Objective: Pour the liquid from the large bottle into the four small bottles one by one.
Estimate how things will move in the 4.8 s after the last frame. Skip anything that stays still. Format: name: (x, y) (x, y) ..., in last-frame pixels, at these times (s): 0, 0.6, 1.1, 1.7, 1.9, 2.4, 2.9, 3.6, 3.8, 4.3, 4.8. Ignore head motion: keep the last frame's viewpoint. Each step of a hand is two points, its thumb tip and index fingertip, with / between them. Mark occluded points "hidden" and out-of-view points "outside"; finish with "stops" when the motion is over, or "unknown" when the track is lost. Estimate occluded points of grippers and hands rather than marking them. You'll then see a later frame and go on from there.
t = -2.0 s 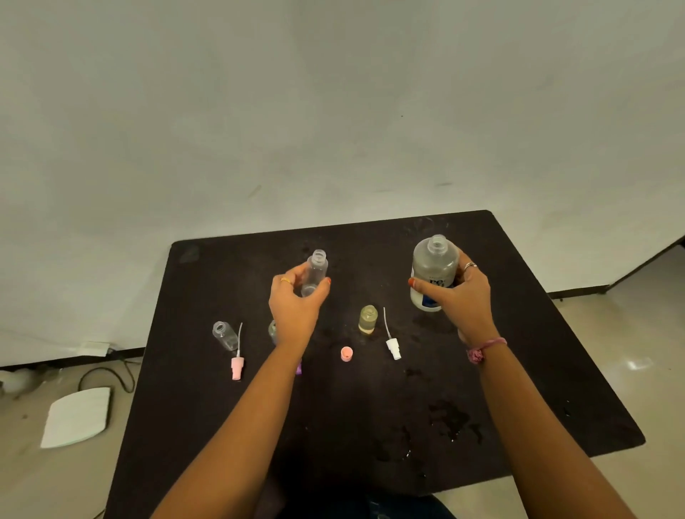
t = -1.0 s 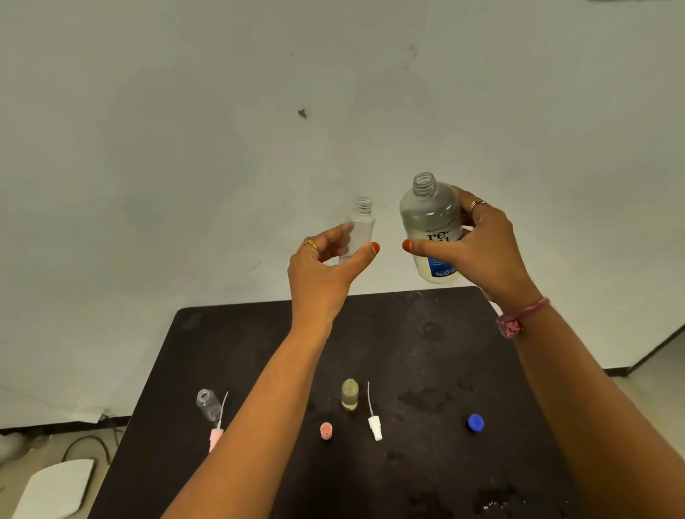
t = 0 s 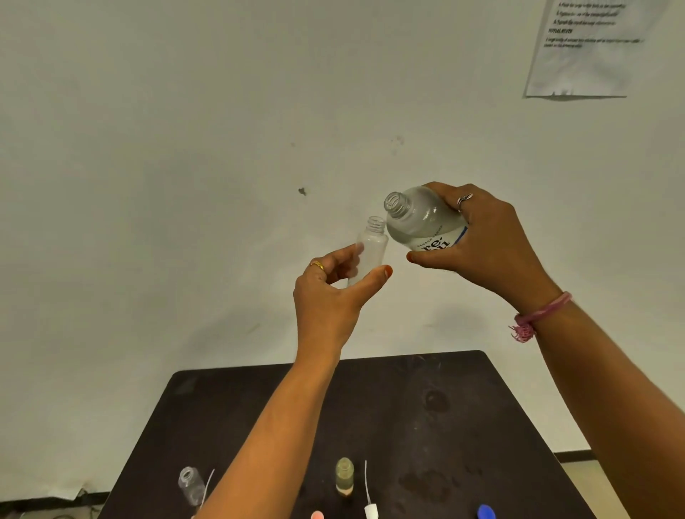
right hand: (408, 255)/(422, 189) (418, 245)/(420, 182) (424, 242)/(422, 179) stops

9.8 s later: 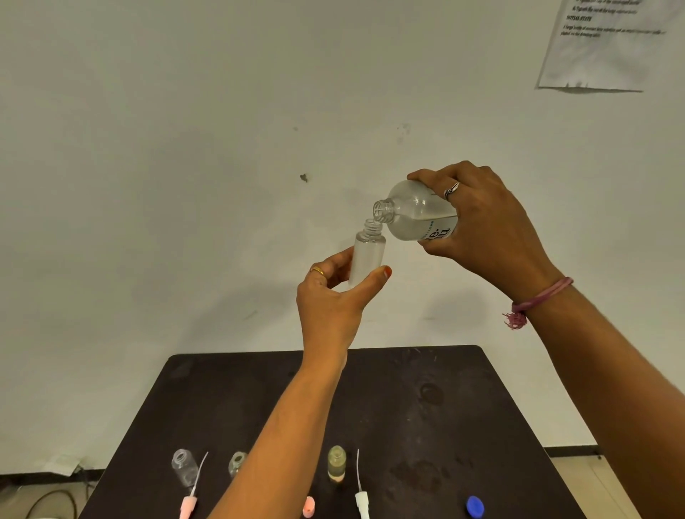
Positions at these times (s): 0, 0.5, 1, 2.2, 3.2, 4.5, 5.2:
large clear bottle with blue label: (423, 211) (422, 216) (415, 232) (385, 339) (342, 405) (330, 398) (329, 396)
small plain clear bottle: (367, 255) (367, 257) (364, 262) (320, 360) (285, 464) stops
small bottle with purple flower print: (237, 463) (237, 463) (237, 463) (237, 463) (237, 463) (237, 463) (220, 428)
left hand: (385, 264)/(353, 244) (384, 267)/(353, 247) (382, 272)/(349, 253) (337, 372)/(314, 348) (294, 473)/(287, 452) (248, 478)/(224, 443) (236, 437)/(220, 417)
right hand: (424, 237)/(419, 176) (422, 244)/(419, 183) (404, 263)/(412, 202) (362, 357)/(380, 303) (319, 421)/(340, 375) (309, 412)/(331, 371) (307, 407)/(333, 367)

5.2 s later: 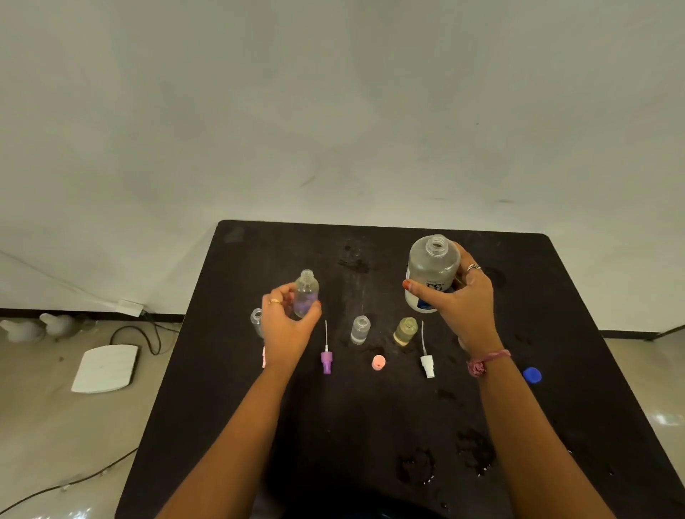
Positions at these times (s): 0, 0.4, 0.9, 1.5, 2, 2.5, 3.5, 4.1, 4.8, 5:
large clear bottle with blue label: (431, 274) (469, 230) (545, 126) (645, 8) outside outside outside stops
small bottle with purple flower print: (305, 294) (347, 202) (455, 104) (523, 60) (532, 61) (525, 62) stops
left hand: (318, 304)/(300, 285) (364, 218)/(334, 189) (474, 128)/(434, 89) (547, 90)/(495, 39) (558, 89)/(502, 39) (549, 89)/(494, 42) stops
right hand: (407, 283)/(433, 244) (440, 239)/(468, 194) (509, 142)/(552, 56) (584, 85)/outside (605, 62)/outside (618, 37)/outside (619, 31)/outside (625, 25)/outside (628, 24)/outside (627, 19)/outside

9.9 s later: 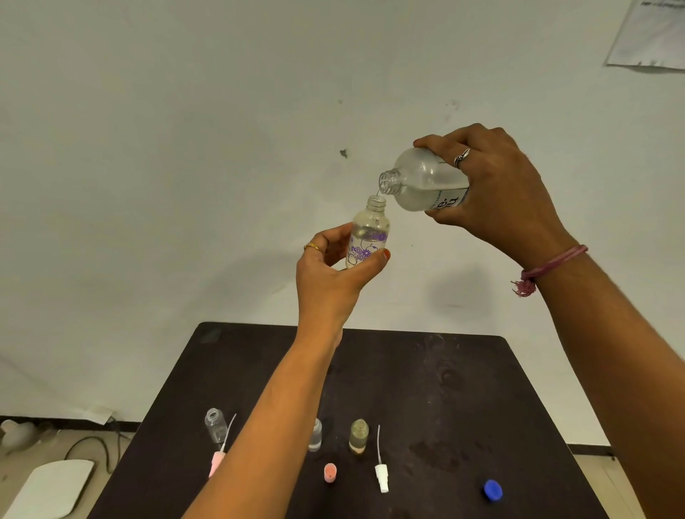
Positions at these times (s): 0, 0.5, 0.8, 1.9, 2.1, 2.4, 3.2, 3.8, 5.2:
large clear bottle with blue label: (430, 180) (432, 180) (431, 179) (431, 181) (430, 180) (429, 181) (428, 184) (417, 205) (318, 348)
small bottle with purple flower print: (368, 233) (371, 234) (370, 234) (370, 236) (369, 235) (368, 236) (367, 237) (361, 242) (262, 385)
left hand: (383, 247)/(352, 223) (386, 249)/(354, 224) (387, 248)/(356, 225) (386, 251)/(354, 227) (384, 250)/(353, 227) (384, 251)/(353, 228) (383, 250)/(351, 228) (377, 255)/(345, 232) (274, 393)/(252, 371)
right hand: (434, 206)/(423, 143) (434, 206)/(424, 142) (435, 205)/(423, 143) (436, 206)/(423, 143) (435, 205)/(424, 143) (433, 206)/(421, 144) (432, 208)/(422, 147) (411, 236)/(413, 171) (295, 359)/(323, 317)

